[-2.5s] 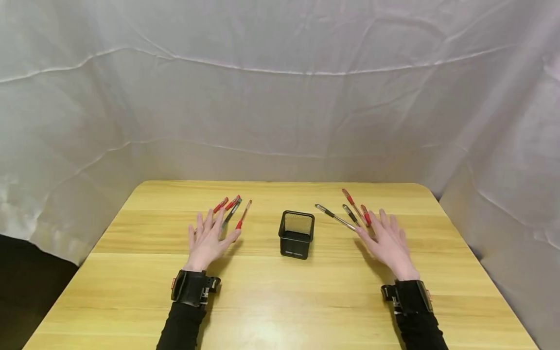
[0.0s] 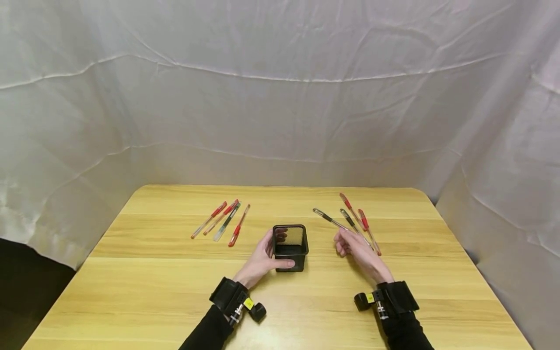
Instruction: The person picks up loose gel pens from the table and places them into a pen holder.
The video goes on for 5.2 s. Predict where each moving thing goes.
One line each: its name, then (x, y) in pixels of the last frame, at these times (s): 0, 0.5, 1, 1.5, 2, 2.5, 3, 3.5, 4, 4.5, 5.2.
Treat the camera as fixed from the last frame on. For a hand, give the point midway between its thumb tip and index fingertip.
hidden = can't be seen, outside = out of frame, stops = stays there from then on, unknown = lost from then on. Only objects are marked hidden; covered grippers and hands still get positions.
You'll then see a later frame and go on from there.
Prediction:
black gel pen: (333, 222) (333, 222) (333, 222) (333, 222) (333, 222) (330, 219) (330, 214) (335, 212) (338, 209) (332, 210) (307, 223)
right hand: (338, 236) (337, 236) (337, 223) (337, 219) (337, 224) (335, 222) (333, 216) (337, 214) (338, 210) (331, 214) (309, 225)

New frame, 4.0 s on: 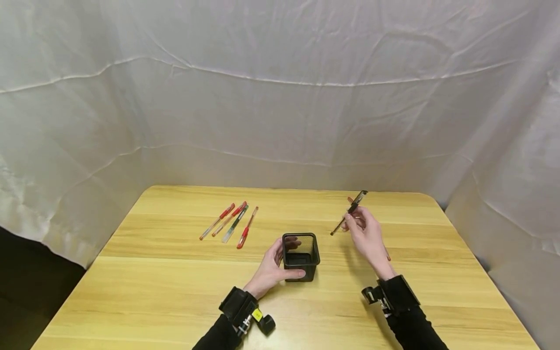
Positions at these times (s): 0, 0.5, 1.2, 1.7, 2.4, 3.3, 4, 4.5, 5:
black gel pen: (348, 213) (343, 214) (317, 226) (308, 240) (306, 246) stops
right hand: (348, 214) (342, 217) (319, 229) (319, 234) (351, 231) (364, 230) stops

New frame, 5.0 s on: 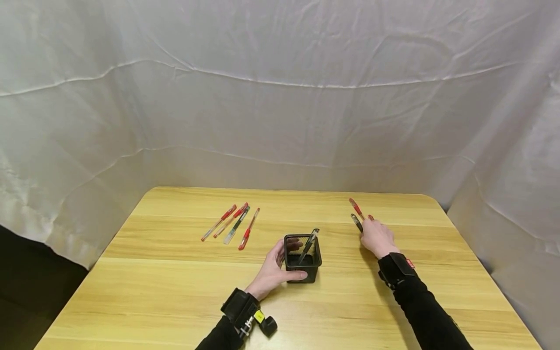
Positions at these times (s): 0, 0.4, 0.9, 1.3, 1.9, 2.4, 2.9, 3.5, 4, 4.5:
black gel pen: (361, 228) (361, 229) (361, 230) (359, 226) (359, 231) (358, 224) (356, 217) (349, 216) (329, 225) (318, 235)
right hand: (367, 235) (367, 236) (367, 236) (363, 230) (361, 228) (358, 224) (356, 219) (348, 218) (332, 228) (319, 239)

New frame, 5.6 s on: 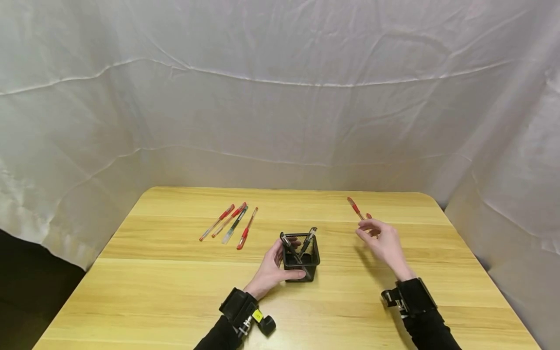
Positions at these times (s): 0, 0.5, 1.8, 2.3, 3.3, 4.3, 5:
red gel pen: (369, 217) (369, 217) (369, 217) (377, 234) (382, 238) (378, 234) (370, 226)
right hand: (359, 228) (367, 227) (377, 245) (376, 244) (383, 241) (378, 233) (369, 230)

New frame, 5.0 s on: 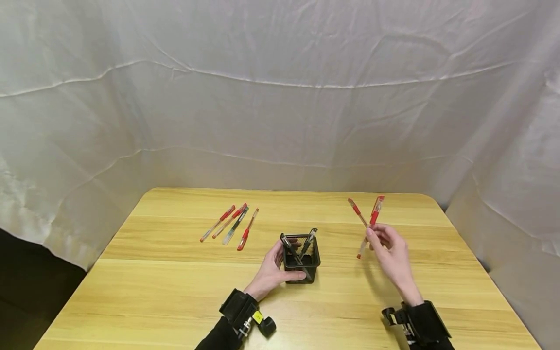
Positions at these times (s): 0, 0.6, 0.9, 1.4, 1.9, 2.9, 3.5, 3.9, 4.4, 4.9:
red gel pen: (370, 227) (361, 221) (353, 219) (333, 218) (315, 229) (307, 242) (298, 252) stops
right hand: (369, 231) (358, 226) (351, 224) (330, 226) (317, 232) (307, 248) (330, 231) (348, 226) (355, 227) (358, 226)

